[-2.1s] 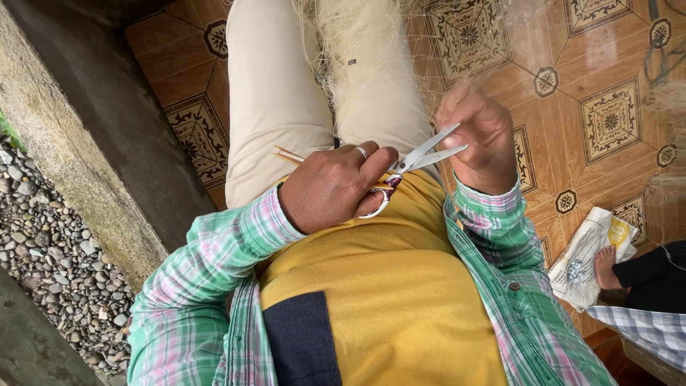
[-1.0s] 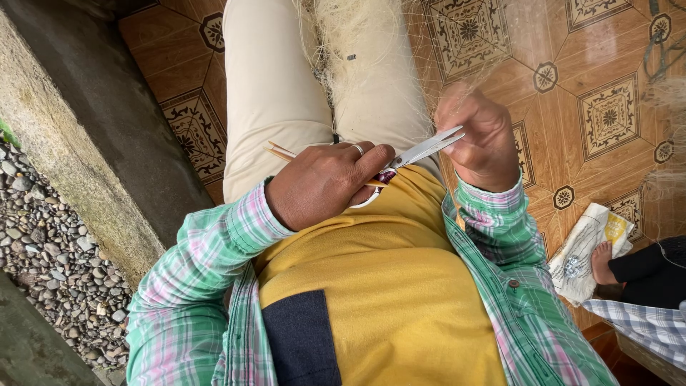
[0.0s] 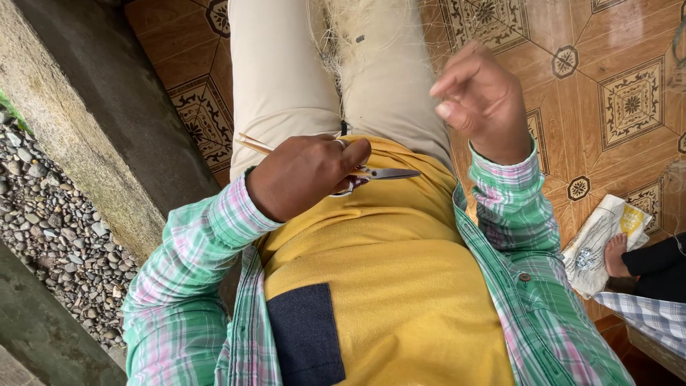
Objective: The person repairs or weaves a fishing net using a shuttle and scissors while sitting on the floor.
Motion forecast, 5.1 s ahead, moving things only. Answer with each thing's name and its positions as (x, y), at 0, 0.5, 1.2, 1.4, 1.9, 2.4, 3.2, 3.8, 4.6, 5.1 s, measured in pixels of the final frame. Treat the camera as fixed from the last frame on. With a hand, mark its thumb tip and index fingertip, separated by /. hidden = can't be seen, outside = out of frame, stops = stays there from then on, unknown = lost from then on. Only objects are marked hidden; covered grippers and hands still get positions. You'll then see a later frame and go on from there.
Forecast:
small metal scissors: (371, 174) (368, 165) (343, 163) stops
orange netting shuttle: (300, 155) (302, 151) (262, 138) (267, 136) (340, 129) (348, 113) (383, 150) (388, 160) (392, 157) (393, 158)
translucent nylon fishing net: (429, 38) (431, 32) (445, 33) (445, 31) (473, 23) (474, 25) (471, 28) (456, 33) (462, 31) (467, 25)
left hand: (349, 175)/(348, 162) (359, 153)/(358, 151) (334, 114)/(320, 62) (342, 113)/(325, 97) (385, 106)/(373, 107) (401, 94)/(391, 99) (428, 130)/(427, 127) (434, 148)/(482, 124) (435, 142)/(494, 117) (438, 143)/(494, 116)
right hand: (436, 105)/(439, 93) (455, 89)/(458, 85) (489, 69)/(506, 66) (481, 70)/(498, 50) (540, 59)/(544, 61) (529, 65)/(570, 38) (537, 68)/(517, 50) (515, 88)/(478, 80) (494, 106)/(497, 94) (507, 100)/(511, 61)

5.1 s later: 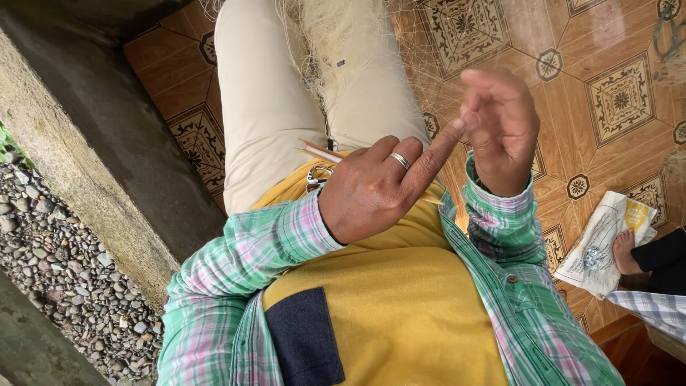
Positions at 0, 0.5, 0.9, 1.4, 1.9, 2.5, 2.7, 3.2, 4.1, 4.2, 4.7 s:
orange netting shuttle: (370, 173) (369, 163) (375, 168) (373, 170) (382, 168) (384, 167) stops
translucent nylon fishing net: (423, 48) (401, 48) (406, 50) (411, 47) (410, 44) (407, 41) (404, 41) (406, 37) stops
left hand: (411, 156)/(458, 128) (435, 150)/(473, 114) (437, 153)/(467, 113) (433, 156)/(467, 118) (434, 154)/(472, 114) (436, 147)/(473, 106) (442, 144)/(472, 106) stops
right hand: (468, 113)/(468, 77) (471, 115)/(458, 81) (469, 109)/(473, 78) (467, 108)/(454, 77) (451, 101)/(444, 96) (454, 102)/(456, 99) (451, 105)/(453, 98) (455, 101)/(455, 97) (470, 97)/(464, 91) (473, 98)/(463, 92) (461, 100)/(456, 96)

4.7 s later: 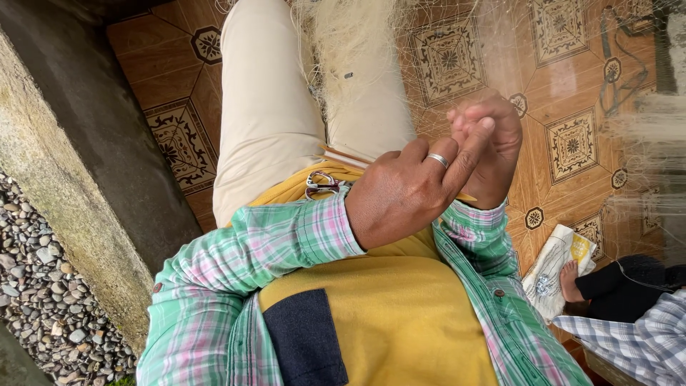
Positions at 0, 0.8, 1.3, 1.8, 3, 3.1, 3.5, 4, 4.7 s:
orange netting shuttle: (399, 173) (395, 176) (394, 177) (372, 195) (393, 136) (395, 133) (399, 133) (407, 138) (432, 143)
translucent nylon fishing net: (429, 54) (426, 55) (419, 54) (443, 51) (445, 64) (445, 64) (445, 63) (441, 63) (436, 66)
left hand: (451, 164)/(485, 127) (444, 162)/(481, 125) (448, 164)/(483, 127) (430, 202)/(453, 159) (339, 141)/(386, 114) (347, 139)/(391, 111) (352, 139)/(393, 113) (386, 140)/(419, 120) (435, 147)/(460, 142)
right hand: (472, 121)/(468, 117) (447, 126)/(451, 120) (459, 125)/(456, 117) (466, 119)/(462, 123) (456, 132)/(452, 134) (453, 133)/(449, 135) (443, 136)/(441, 139) (431, 145)/(434, 146) (418, 139)/(425, 144)

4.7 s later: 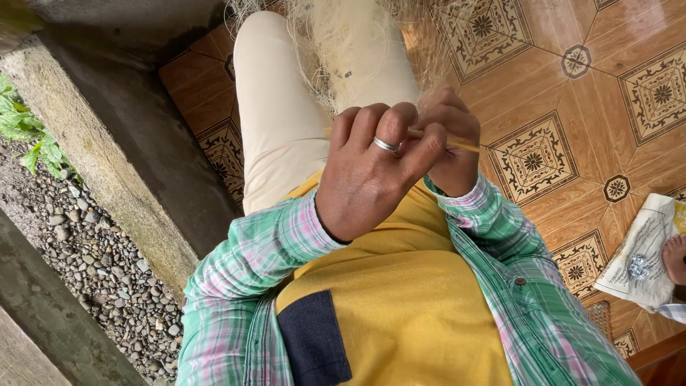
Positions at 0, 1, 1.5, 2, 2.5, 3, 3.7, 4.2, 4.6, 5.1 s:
orange netting shuttle: (407, 133) (363, 222) (279, 226) (295, 209) (349, 142) (355, 131) (390, 130) (437, 148) (442, 216) (359, 165)
translucent nylon fishing net: (407, 51) (388, 58) (391, 60) (394, 62) (393, 57) (398, 55) (407, 48) (397, 47) (389, 54) (389, 55)
left hand: (412, 136)/(434, 128) (350, 215)/(374, 207) (284, 226)/(297, 214) (299, 212)/(309, 190) (324, 150)/(347, 126) (329, 141)/(355, 115) (365, 132)/(389, 119) (460, 179)/(466, 181) (458, 263)/(459, 269) (351, 160)/(394, 167)
right hand: (402, 129)/(412, 133) (424, 104)/(425, 103) (421, 105)/(428, 102) (420, 107)/(423, 105) (420, 117)/(421, 118) (413, 120)/(417, 123) (408, 129)/(420, 133) (409, 122)/(413, 123) (426, 114)/(426, 114) (427, 109)/(430, 114)

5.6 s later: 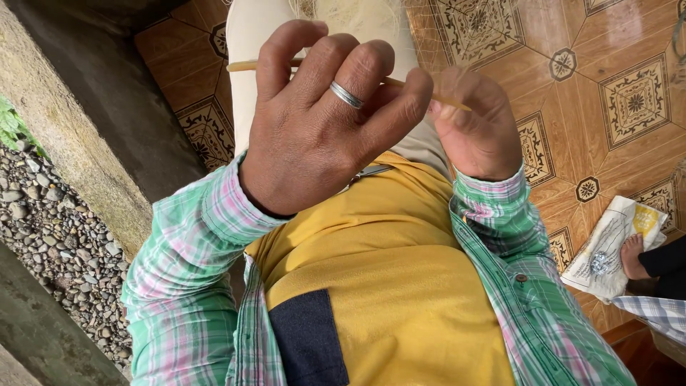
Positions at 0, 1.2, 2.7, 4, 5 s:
orange netting shuttle: (352, 75) (349, 90) (420, 144) (361, 168) (347, 170)
translucent nylon fishing net: (427, 38) (436, 43) (443, 26) (408, 48) (419, 35)
left hand: (392, 66)/(420, 75) (391, 82)/(402, 84) (445, 153)/(453, 160) (376, 166)/(387, 148) (371, 156)/(384, 150)
right hand: (451, 112)/(452, 114) (438, 116)/(441, 116) (432, 112)/(428, 113) (420, 116)/(422, 118) (422, 124)/(418, 123)

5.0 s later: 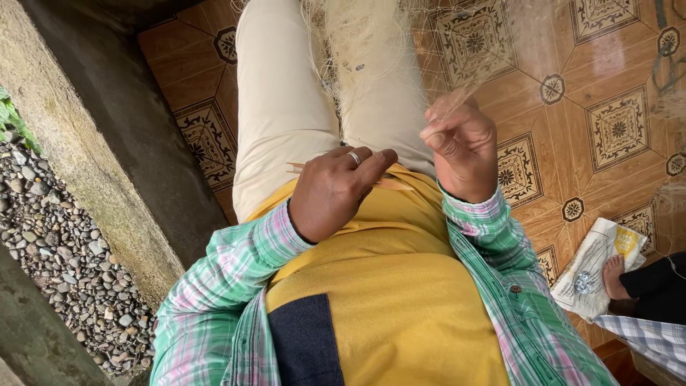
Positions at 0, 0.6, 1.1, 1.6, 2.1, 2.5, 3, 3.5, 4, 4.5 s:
orange netting shuttle: (354, 176) (377, 198) (367, 176) (371, 199) (360, 174) (380, 159) (394, 111) (396, 124) (382, 126) (370, 127)
translucent nylon fishing net: (431, 51) (433, 59) (434, 65) (439, 63) (435, 68) (435, 67) (434, 65) (427, 61) stops
left hand: (378, 164)/(391, 158) (405, 187)/(418, 177) (399, 165)/(409, 156) (408, 191)/(421, 182) (381, 171)/(405, 160) (409, 156)/(427, 139) (441, 122)/(446, 96) (428, 121)/(443, 96) (420, 130)/(412, 132) (409, 127)/(400, 133)
right hand: (430, 135)/(425, 135) (466, 127)/(460, 129) (469, 132)/(464, 130) (471, 127)/(471, 127) (468, 119)/(467, 117) (483, 115)/(481, 112) (467, 127)/(460, 126) (468, 132)/(457, 132) (457, 125)/(451, 124) (456, 124)/(450, 121)

